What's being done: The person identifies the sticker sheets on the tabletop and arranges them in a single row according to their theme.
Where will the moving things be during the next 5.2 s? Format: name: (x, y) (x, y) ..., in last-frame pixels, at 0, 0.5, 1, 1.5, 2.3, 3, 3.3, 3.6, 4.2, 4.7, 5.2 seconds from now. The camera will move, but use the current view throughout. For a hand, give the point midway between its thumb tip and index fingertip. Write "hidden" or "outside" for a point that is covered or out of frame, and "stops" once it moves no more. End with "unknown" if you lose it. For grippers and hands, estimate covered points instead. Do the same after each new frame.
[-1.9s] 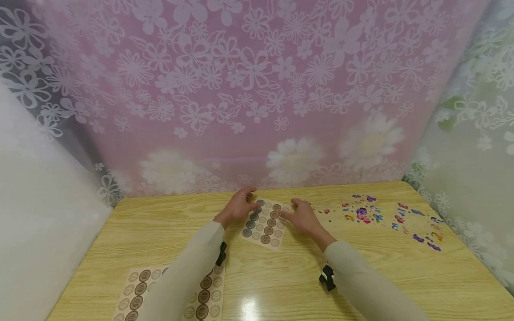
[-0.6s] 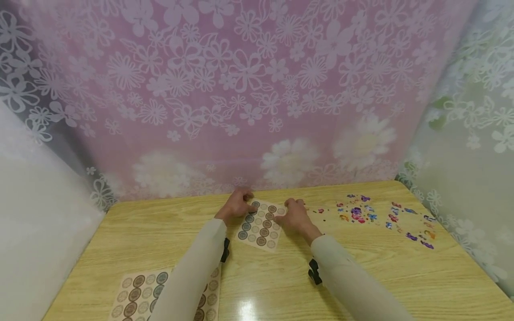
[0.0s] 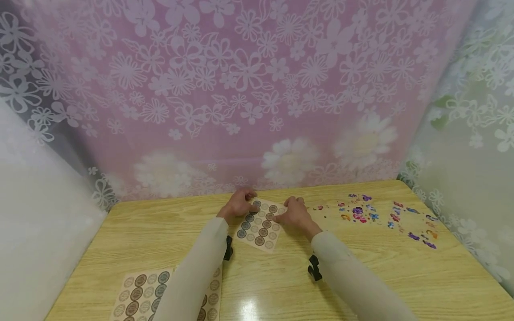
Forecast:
kraft sheet of round stickers: (261, 225) (261, 225) (261, 225) (265, 227) (263, 250) (250, 288) (248, 292) stops
left hand: (264, 202) (265, 201) (263, 202) (259, 201) (252, 218) (239, 253) (237, 258) stops
right hand: (284, 211) (283, 208) (283, 206) (283, 203) (281, 220) (267, 252) (264, 256) (263, 258) (262, 258) (263, 259) (267, 262)

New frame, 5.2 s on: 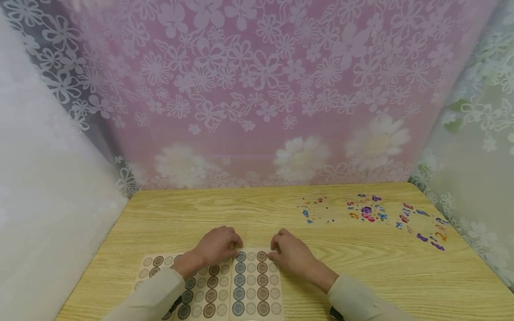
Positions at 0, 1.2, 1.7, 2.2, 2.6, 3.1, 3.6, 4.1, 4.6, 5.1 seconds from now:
left hand: (246, 249) (248, 256) (255, 243) (272, 224) (285, 213) (294, 205) (297, 198) (300, 197) (305, 201) (306, 203)
right hand: (276, 252) (278, 259) (282, 252) (305, 226) (324, 209) (330, 195) (326, 191) (324, 192) stops

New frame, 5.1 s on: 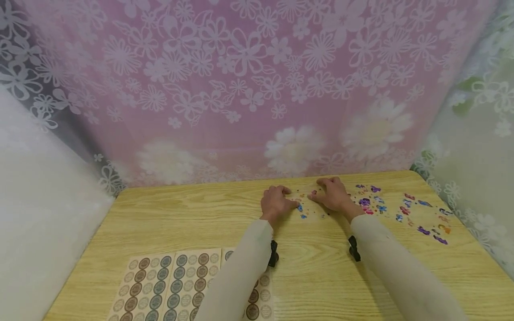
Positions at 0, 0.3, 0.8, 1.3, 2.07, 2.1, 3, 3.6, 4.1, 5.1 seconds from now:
clear sheet with a few small stickers: (312, 204) (311, 206) (311, 206) (311, 206) (312, 210) (313, 209) (307, 230) (307, 257) (300, 277) (296, 287)
left hand: (300, 197) (301, 196) (300, 197) (300, 198) (301, 201) (301, 201) (299, 208) (296, 227) (291, 244) (288, 255)
right hand: (319, 188) (317, 187) (316, 193) (316, 194) (317, 187) (317, 187) (322, 204) (322, 225) (317, 242) (312, 251)

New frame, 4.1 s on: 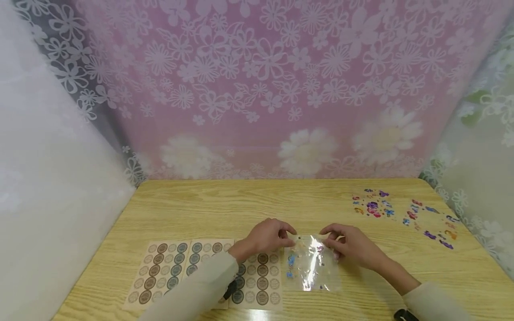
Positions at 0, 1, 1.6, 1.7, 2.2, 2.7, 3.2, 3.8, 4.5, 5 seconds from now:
left hand: (301, 238) (298, 248) (296, 248) (296, 248) (294, 248) (293, 248) (292, 249) (292, 248) (291, 247) (295, 244)
right hand: (326, 237) (321, 246) stops

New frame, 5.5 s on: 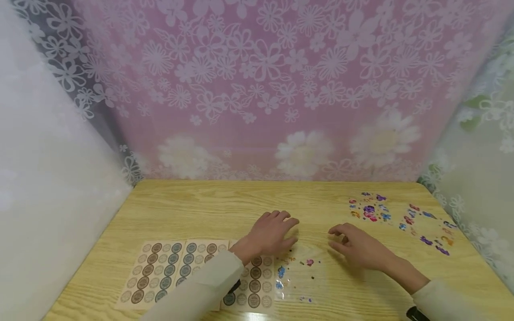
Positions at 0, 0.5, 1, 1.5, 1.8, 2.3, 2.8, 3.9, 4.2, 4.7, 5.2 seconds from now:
clear sheet full of colorful pony stickers: (369, 208) (369, 208) (369, 208) (369, 208) (369, 208) (369, 208) (362, 212) (360, 213) (360, 213) (358, 213) (354, 213)
left hand: (303, 229) (324, 213) (340, 203) (345, 197) (344, 193) (345, 193) (344, 200) (347, 205) (347, 201) stops
right hand: (332, 238) (357, 214) (378, 196) (381, 192) (380, 191) (374, 197) (368, 200) (365, 202) (365, 200) (369, 199) (371, 202)

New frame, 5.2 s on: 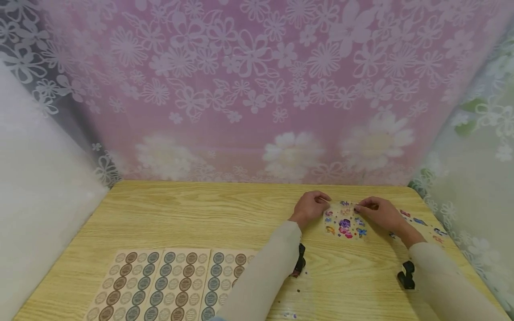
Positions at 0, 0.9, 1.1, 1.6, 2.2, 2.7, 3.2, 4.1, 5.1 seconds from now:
clear sheet full of colorful pony stickers: (345, 220) (345, 222) (350, 231) (356, 257) (351, 281) (348, 292) (344, 293) stops
left hand: (335, 203) (334, 200) (337, 209) (339, 237) (333, 260) (331, 271) (328, 273) stops
right hand: (362, 207) (362, 203) (362, 208) (366, 232) (361, 255) (357, 265) (353, 268) stops

